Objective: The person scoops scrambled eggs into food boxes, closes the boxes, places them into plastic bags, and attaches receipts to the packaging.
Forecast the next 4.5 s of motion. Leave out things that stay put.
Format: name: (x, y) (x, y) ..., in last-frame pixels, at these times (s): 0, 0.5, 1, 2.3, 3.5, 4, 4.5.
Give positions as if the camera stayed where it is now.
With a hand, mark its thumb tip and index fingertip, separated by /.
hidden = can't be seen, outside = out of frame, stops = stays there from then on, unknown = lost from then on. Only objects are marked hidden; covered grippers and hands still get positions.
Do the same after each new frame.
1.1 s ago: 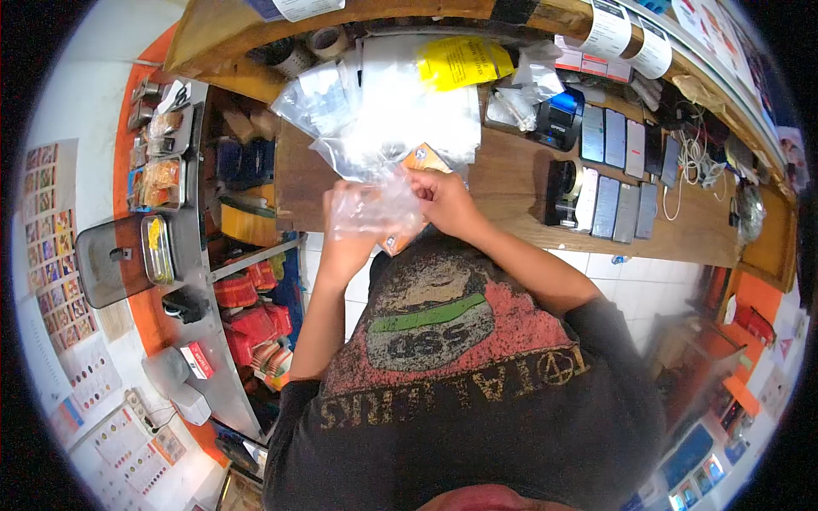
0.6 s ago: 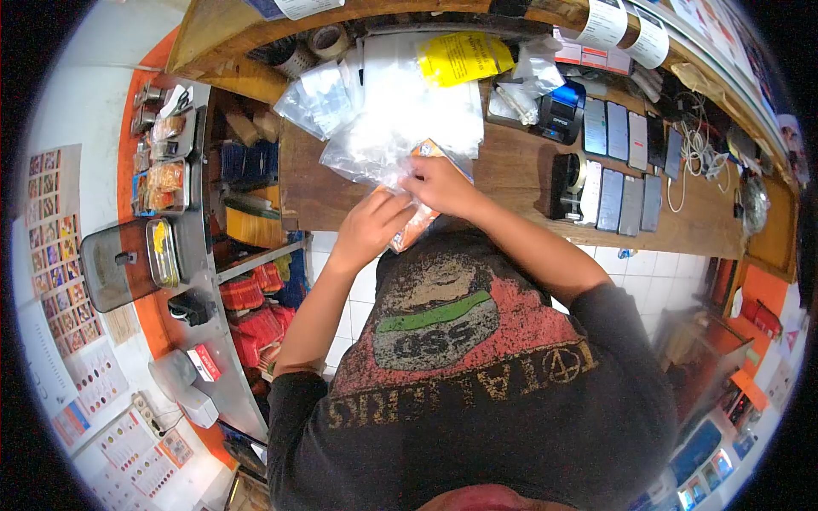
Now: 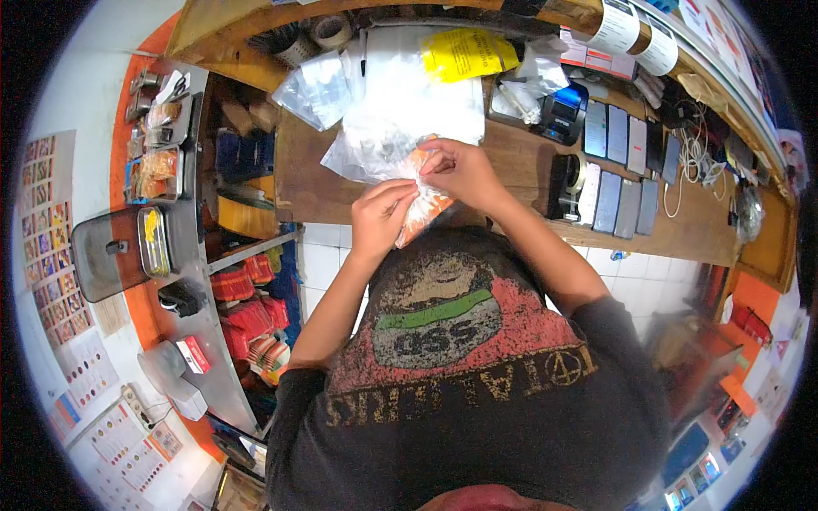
white printed receipt: (616, 27) (616, 27) (616, 27) (542, 137) (560, 253) (569, 243) (395, 215)
left hand: (414, 197)/(413, 190) (417, 192)/(414, 187) (419, 194)/(420, 188) (550, 176)/(544, 151) (569, 236)/(570, 241) (565, 234)/(565, 227) (379, 211)/(377, 202)
right hand: (427, 177)/(421, 150) (428, 181)/(424, 162) (426, 184)/(420, 164) (541, 177)/(543, 174) (562, 269)/(560, 277) (549, 268)/(545, 272) (413, 253)/(421, 250)

